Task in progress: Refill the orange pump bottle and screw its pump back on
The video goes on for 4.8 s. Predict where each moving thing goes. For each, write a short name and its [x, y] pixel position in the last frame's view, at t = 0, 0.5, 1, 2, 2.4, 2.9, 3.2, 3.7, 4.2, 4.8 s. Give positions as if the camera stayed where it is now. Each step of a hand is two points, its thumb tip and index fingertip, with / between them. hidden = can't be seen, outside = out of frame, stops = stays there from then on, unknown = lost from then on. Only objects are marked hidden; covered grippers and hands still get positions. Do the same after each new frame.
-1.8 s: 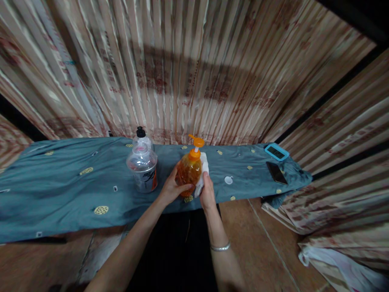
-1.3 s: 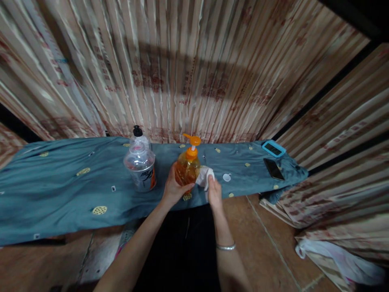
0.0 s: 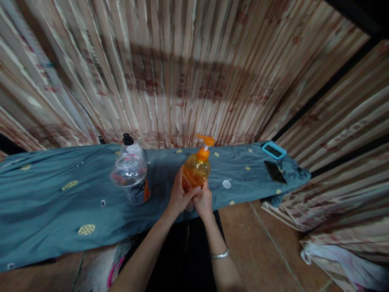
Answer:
orange pump bottle: [197, 169] [210, 162] [218, 148] stops
white cloth: [194, 195] [193, 195] [192, 194] [190, 195] [189, 194] [191, 195] [192, 197] [202, 210] [187, 196] [188, 195]
left hand: [198, 187]/[183, 166] [186, 199]/[188, 188] [179, 197]/[184, 195] [172, 197]/[179, 187] [177, 196]/[175, 189] [175, 200]/[172, 192] [181, 190]/[175, 185] [182, 204]/[179, 193] [175, 199]/[174, 185] [179, 199]/[175, 183]
right hand: [189, 187]/[197, 178] [200, 175]/[210, 169] [212, 157]/[218, 154] [214, 162]/[216, 155] [197, 179]/[200, 175] [202, 189]/[203, 194] [202, 200]/[204, 204] [220, 202]/[219, 203] [197, 186]/[200, 177] [184, 203]/[187, 189]

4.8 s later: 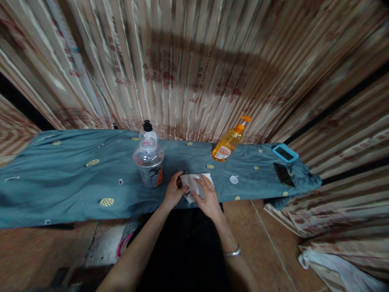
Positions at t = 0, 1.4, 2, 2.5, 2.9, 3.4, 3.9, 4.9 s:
small clear bottle with pink label: [149, 139] [149, 139] [149, 139] [149, 139] [149, 141] [190, 158] [195, 171] [195, 169]
black bottle cap: [147, 126] [147, 126] [147, 126] [147, 126] [146, 127] [201, 140] [204, 155] [203, 153]
left hand: [187, 187]/[184, 172] [186, 176]/[183, 164] [184, 195]/[188, 187] [180, 194]/[183, 189] [181, 196]/[183, 190] [180, 195]/[182, 189] [196, 184]/[183, 163] [201, 177]/[193, 162]
right hand: [192, 191]/[195, 179] [204, 172]/[208, 164] [190, 181]/[192, 173] [169, 149]/[176, 137] [142, 134]/[143, 129] [194, 144]/[196, 145] [196, 158]/[199, 157] [196, 158]/[203, 154]

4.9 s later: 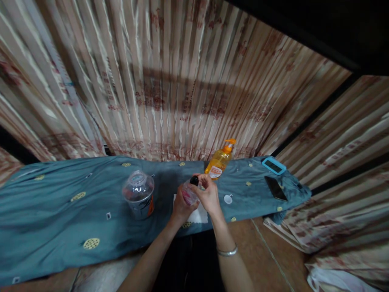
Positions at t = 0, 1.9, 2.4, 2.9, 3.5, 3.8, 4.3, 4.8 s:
black bottle cap: [194, 181] [195, 183] [195, 182] [195, 182] [213, 180] [218, 197] stops
right hand: [188, 185]/[195, 180] [190, 186]/[195, 173] [188, 186]/[197, 173] [186, 185]/[197, 175] [208, 182]/[209, 177] [214, 195]/[218, 192] [219, 204]/[229, 196] [215, 226]/[221, 214]

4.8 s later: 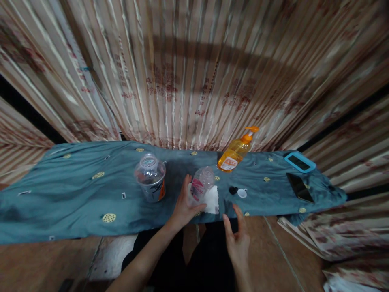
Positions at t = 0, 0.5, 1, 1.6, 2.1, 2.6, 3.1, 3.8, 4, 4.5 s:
large clear bottle with silver and orange label: [151, 178] [151, 178] [151, 180] [177, 223] [233, 232] [243, 231] [240, 225] [242, 226] [248, 231] [256, 235]
left hand: [206, 205]/[189, 175] [151, 201]/[121, 180] [162, 190]/[144, 174] [181, 242]/[176, 212] [211, 232]/[200, 187] [209, 191]/[203, 170] [214, 193]/[204, 177] [212, 195]/[204, 178] stops
right hand: [226, 217]/[233, 206] [194, 240]/[195, 223] [185, 247]/[185, 230] [217, 248]/[198, 226] [246, 265]/[227, 241] [260, 264]/[239, 243] [256, 260]/[244, 242] [259, 260]/[253, 248] [268, 274]/[263, 257] [283, 291]/[281, 267]

